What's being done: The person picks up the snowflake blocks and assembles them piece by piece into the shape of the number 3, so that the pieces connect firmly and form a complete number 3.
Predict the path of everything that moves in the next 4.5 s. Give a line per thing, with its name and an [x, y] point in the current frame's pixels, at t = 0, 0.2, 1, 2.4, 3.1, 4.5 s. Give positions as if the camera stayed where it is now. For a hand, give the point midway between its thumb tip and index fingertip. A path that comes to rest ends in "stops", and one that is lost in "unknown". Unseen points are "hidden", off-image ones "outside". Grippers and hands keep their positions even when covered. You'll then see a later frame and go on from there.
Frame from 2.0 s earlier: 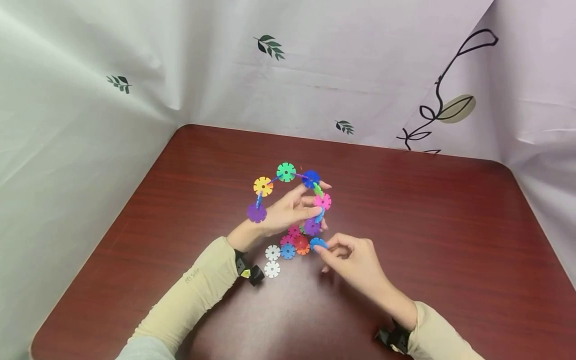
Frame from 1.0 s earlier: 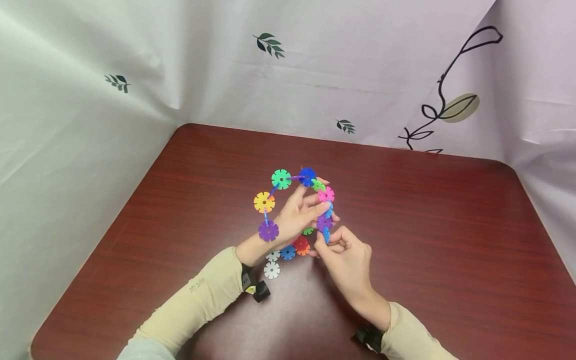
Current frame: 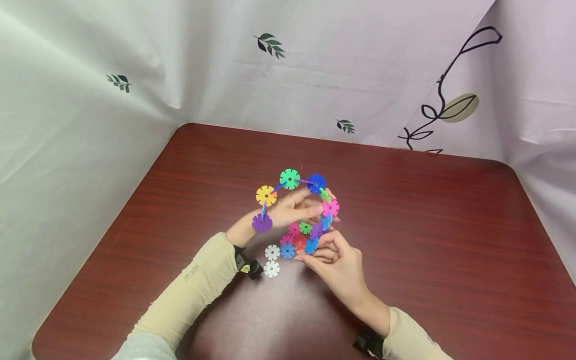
curved multicolored snowflake block assembly: [317, 184] [316, 187] [316, 190] [305, 189] [322, 201] [284, 171]
light blue snowflake block: [311, 245] [311, 249] [309, 253] [333, 244] [333, 247] [320, 241]
left hand: [323, 206] [323, 208] [327, 218] [335, 208] [341, 218] [318, 180]
right hand: [304, 258] [306, 260] [302, 252] [323, 235] [324, 232] [309, 232]

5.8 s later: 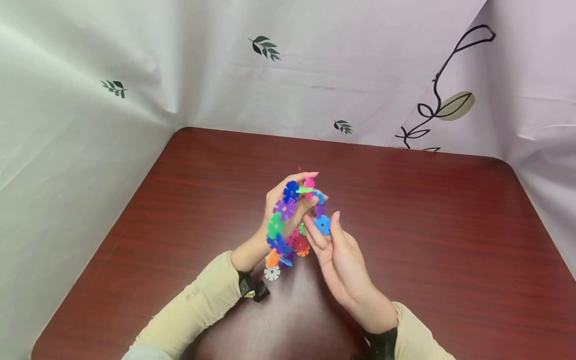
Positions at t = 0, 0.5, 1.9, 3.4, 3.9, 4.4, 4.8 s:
curved multicolored snowflake block assembly: [292, 191] [266, 175] [282, 180] [273, 186] [271, 191] [267, 191] [265, 191]
light blue snowflake block: [322, 225] [329, 228] [322, 226] [300, 240] [304, 239] [307, 232] [314, 224]
yellow-orange snowflake block: [302, 252] [302, 252] [302, 252] hidden hidden [300, 237] [316, 243]
red snowflake block: [301, 245] [301, 245] [301, 245] [301, 245] [294, 244] [289, 272] [271, 308]
left hand: [314, 184] [304, 174] [321, 196] [311, 220] [315, 219] [313, 209] [315, 199]
right hand: [318, 216] [314, 228] [310, 241] [295, 246] [292, 248] [295, 247] [313, 259]

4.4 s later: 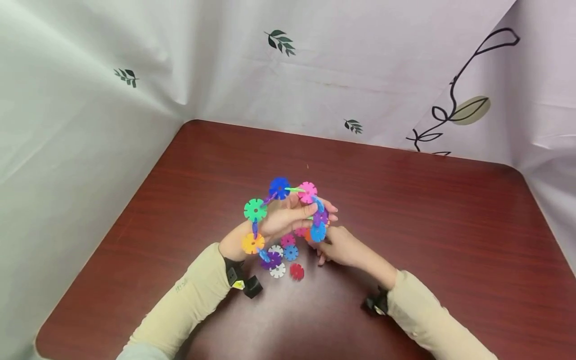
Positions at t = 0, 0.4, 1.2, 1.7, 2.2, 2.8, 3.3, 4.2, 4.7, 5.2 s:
curved multicolored snowflake block assembly: [280, 188] [278, 188] [280, 194] [283, 198] [298, 187] [296, 202] [288, 196] [293, 199] [296, 198] [301, 203]
light blue snowflake block: [319, 232] [326, 224] [331, 227] [335, 229] [327, 244] [307, 258] [303, 253] [302, 258] [308, 259] [313, 258]
yellow-orange snowflake block: [309, 236] [327, 243] [329, 244] [330, 245] [313, 254] [292, 267] [289, 263] [288, 268] [293, 268] [298, 268]
orange snowflake block: hidden hidden hidden hidden hidden hidden [324, 221] [331, 230] [338, 252] [340, 254]
red snowflake block: [297, 271] [280, 307] stops
left hand: [325, 209] [328, 199] [332, 202] [336, 206] [333, 233] [322, 241] [316, 236] [316, 242] [325, 246] [329, 247]
right hand: [303, 245] [324, 259] [326, 259] [327, 260] [306, 270] [326, 230] [324, 224] [328, 238] [334, 258] [340, 260]

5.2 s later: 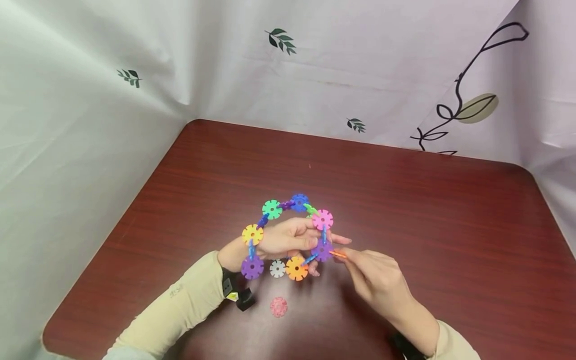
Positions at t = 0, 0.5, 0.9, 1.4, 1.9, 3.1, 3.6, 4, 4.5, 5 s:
curved multicolored snowflake block assembly: [300, 203] [315, 205] [285, 197] [275, 190] [278, 189] [301, 198] [309, 199] [312, 199] [304, 198] [289, 179]
light blue snowflake block: [311, 258] [309, 273] [287, 262] [280, 249] [282, 250] [291, 261] [293, 261] [294, 265] [286, 264] [282, 244]
yellow-orange snowflake block: [296, 268] [291, 284] [270, 272] [264, 258] [268, 260] [275, 266] [276, 264] [275, 269] [269, 270] [266, 254]
orange snowflake block: [338, 255] [333, 267] [314, 256] [302, 243] [306, 244] [319, 262] [318, 265] [321, 268] [315, 263] [307, 240]
light blue snowflake block: hidden hidden hidden hidden [304, 250] [331, 272] [327, 275] [328, 276] [323, 267] [317, 242]
left hand: [328, 247] [328, 260] [307, 250] [300, 236] [303, 238] [319, 252] [322, 249] [312, 248] [314, 245] [303, 224]
right hand: [338, 261] [324, 271] [311, 253] [284, 241] [301, 245] [326, 263] [326, 266] [326, 267] [324, 252] [311, 231]

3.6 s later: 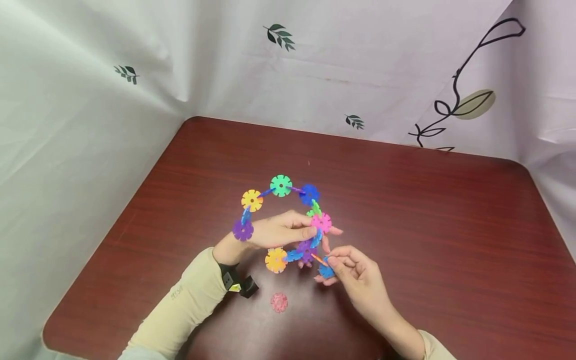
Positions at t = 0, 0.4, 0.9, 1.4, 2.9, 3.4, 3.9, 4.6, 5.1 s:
curved multicolored snowflake block assembly: [309, 195] [312, 195] [304, 194] [288, 175] [269, 180] [268, 177] [275, 181] [273, 182] [290, 166]
light blue snowflake block: [293, 256] [294, 260] [286, 259] [282, 240] [286, 242] [288, 240] [293, 245] [296, 248] [289, 234]
yellow-orange snowflake block: [276, 260] [276, 265] [269, 266] [266, 250] [273, 257] [275, 255] [279, 259] [283, 262] [274, 244]
orange snowflake block: [319, 260] [321, 263] [315, 259] [307, 236] [310, 231] [311, 228] [317, 233] [321, 235] [313, 228]
light blue snowflake block: [327, 270] [328, 271] [323, 262] [317, 238] [321, 231] [322, 229] [329, 235] [333, 238] [322, 230]
magenta snowflake block: hidden hidden hidden hidden [333, 245] [333, 244] [339, 247] [343, 250] [325, 244]
left hand: [322, 244] [312, 244] [313, 240] [303, 220] [309, 236] [312, 231] [319, 234] [324, 238] [319, 232]
right hand: [326, 261] [326, 262] [324, 247] [310, 228] [323, 259] [329, 263] [338, 266] [342, 269] unknown

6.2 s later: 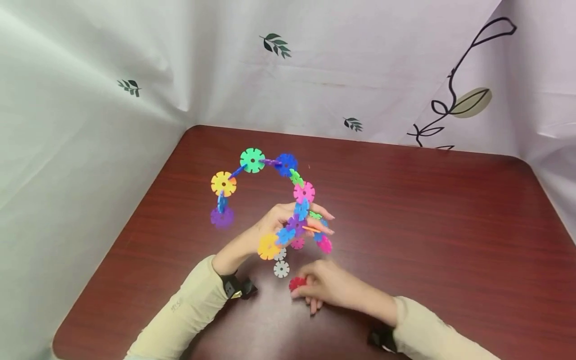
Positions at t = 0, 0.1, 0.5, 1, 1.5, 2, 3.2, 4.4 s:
curved multicolored snowflake block assembly: [286, 165] [284, 166] [282, 168] [285, 166] [297, 168] [286, 170] [268, 166] [269, 167]
light blue snowflake block: [285, 236] [284, 237] [287, 239] [289, 235] [291, 233] [287, 237] [279, 220] [291, 230]
yellow-orange snowflake block: [270, 247] [269, 248] [272, 251] [275, 246] [275, 242] [272, 248] [267, 231] [279, 244]
orange snowflake block: [311, 229] [310, 229] [313, 231] [315, 226] [320, 230] [315, 231] [303, 213] [314, 216]
light blue snowflake block: [320, 231] [320, 232] [325, 231] [328, 227] [330, 235] [327, 235] [312, 222] [323, 221]
magenta snowflake block: [325, 244] [325, 244] [331, 244] [334, 242] [334, 251] [332, 248] [323, 230] [334, 228]
red snowflake block: [298, 285] [306, 275] [334, 261] [334, 257] [336, 267] [333, 262] [328, 241] [337, 238]
green snowflake block: [315, 215] [315, 215] [315, 215] [315, 215] [315, 215] [315, 215] [325, 220] [334, 253]
left hand: [316, 233] [316, 235] [319, 239] [318, 238] [329, 240] [323, 240] [315, 227] [329, 228]
right hand: [293, 297] [299, 290] [330, 275] [331, 271] [336, 276] [331, 270] [320, 227] [325, 267]

